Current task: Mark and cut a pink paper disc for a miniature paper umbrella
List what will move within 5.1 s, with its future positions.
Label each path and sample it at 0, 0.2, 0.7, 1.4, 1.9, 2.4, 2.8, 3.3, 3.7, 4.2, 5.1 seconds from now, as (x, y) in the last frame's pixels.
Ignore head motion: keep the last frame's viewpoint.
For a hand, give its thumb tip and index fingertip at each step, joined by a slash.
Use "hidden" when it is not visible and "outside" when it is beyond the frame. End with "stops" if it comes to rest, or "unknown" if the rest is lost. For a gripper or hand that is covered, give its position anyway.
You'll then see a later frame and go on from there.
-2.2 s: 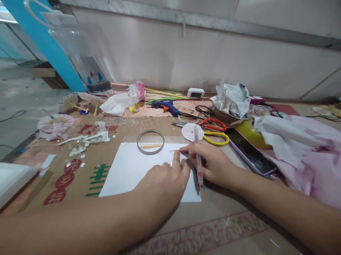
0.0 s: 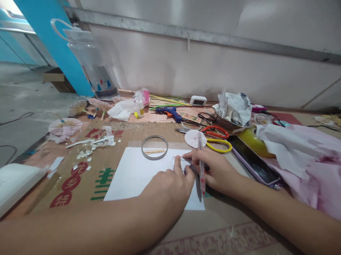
clear pen with red print: (201, 167) (202, 168) (202, 168) (201, 168) (201, 167) (201, 166) (201, 167) (201, 167) (201, 167) (201, 166) (228, 158)
right hand: (194, 168)/(197, 170) (194, 168)/(198, 171) (194, 169)/(197, 172) (194, 168)/(196, 171) (193, 168)/(196, 171) (194, 167)/(193, 169) (194, 167)/(193, 169) (195, 167)/(189, 166) (195, 167)/(190, 166) (196, 168)/(191, 168) (212, 145)/(202, 142)

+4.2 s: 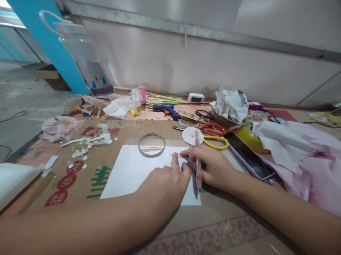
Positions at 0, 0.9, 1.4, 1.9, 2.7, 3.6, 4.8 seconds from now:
clear pen with red print: (198, 163) (224, 154) (225, 148) (225, 144) (216, 160) (210, 157) (213, 160)
right hand: (193, 165)/(188, 165) (209, 141)/(199, 139) (210, 137)/(199, 132) (213, 131)/(203, 131) (190, 155)/(189, 152) (195, 164)/(192, 172) (188, 155)/(191, 155)

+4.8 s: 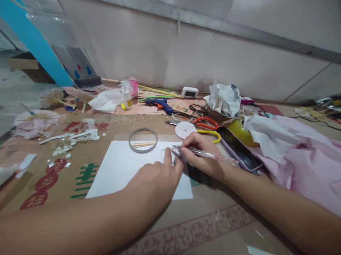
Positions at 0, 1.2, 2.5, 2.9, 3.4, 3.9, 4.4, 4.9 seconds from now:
clear pen with red print: (205, 154) (203, 154) (205, 153) (203, 152) (222, 145) (214, 146) (215, 148) (214, 149)
small clear triangular ruler: (172, 155) (172, 156) hidden (175, 164) stops
left hand: (167, 173)/(177, 158) (167, 173)/(177, 157) (164, 161)/(168, 160) (157, 152)/(158, 155) (160, 137)/(160, 140) (136, 129)/(132, 132) (137, 139)/(136, 146) (142, 140)/(138, 145)
right hand: (181, 150)/(184, 150) (180, 150)/(183, 152) (182, 149)/(185, 151) (182, 149)/(185, 150) (195, 133)/(197, 137) (190, 138)/(193, 140) (189, 139)/(190, 140) (188, 142)/(188, 141)

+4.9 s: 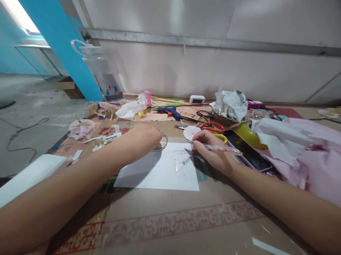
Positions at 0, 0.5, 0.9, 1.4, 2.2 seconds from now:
clear pen with red print: (217, 148) (215, 149) (211, 150) (206, 157) (209, 158)
left hand: (155, 141)/(152, 145) (156, 138)/(152, 144) (175, 144)/(172, 145) (182, 150)/(178, 150) (179, 179)/(186, 166)
right hand: (194, 142)/(194, 142) (193, 143)/(193, 143) (191, 142)/(186, 143) (186, 147)/(187, 150) (186, 148)/(181, 145)

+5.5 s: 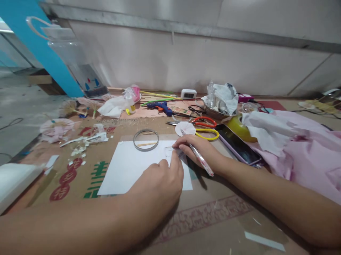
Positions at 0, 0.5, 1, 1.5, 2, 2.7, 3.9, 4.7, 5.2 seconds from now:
left hand: (165, 185)/(175, 166) (168, 170)/(174, 155) (171, 168)/(175, 156) (170, 167)/(174, 158) (171, 168)/(175, 157) (170, 168)/(171, 161) (169, 168)/(172, 159) (168, 166)/(174, 155) (169, 168)/(176, 154)
right hand: (178, 146)/(175, 147) (178, 147)/(174, 148) (177, 149)/(173, 149) (177, 149)/(173, 149) (177, 149)/(174, 149) (181, 139)/(180, 141) (179, 142)/(177, 142) stops

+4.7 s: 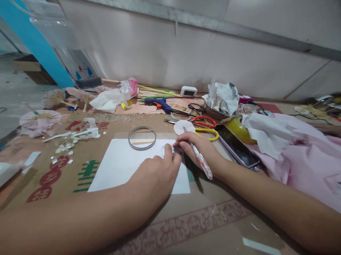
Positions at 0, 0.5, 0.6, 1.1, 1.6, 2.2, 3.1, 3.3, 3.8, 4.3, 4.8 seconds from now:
clear pen with red print: (200, 157) (197, 155) (196, 155) (199, 157) (199, 158) (198, 160) (208, 141) (209, 141) (209, 141) (213, 144) (203, 150)
right hand: (178, 143)/(175, 144) (178, 144)/(174, 142) (178, 144)/(174, 142) (178, 145)/(175, 145) (179, 146)/(175, 145) (178, 146)/(174, 146) (191, 128)/(187, 129) (192, 128)/(187, 129) (193, 128)/(188, 128) (189, 134)/(181, 133) (182, 147)/(183, 144)

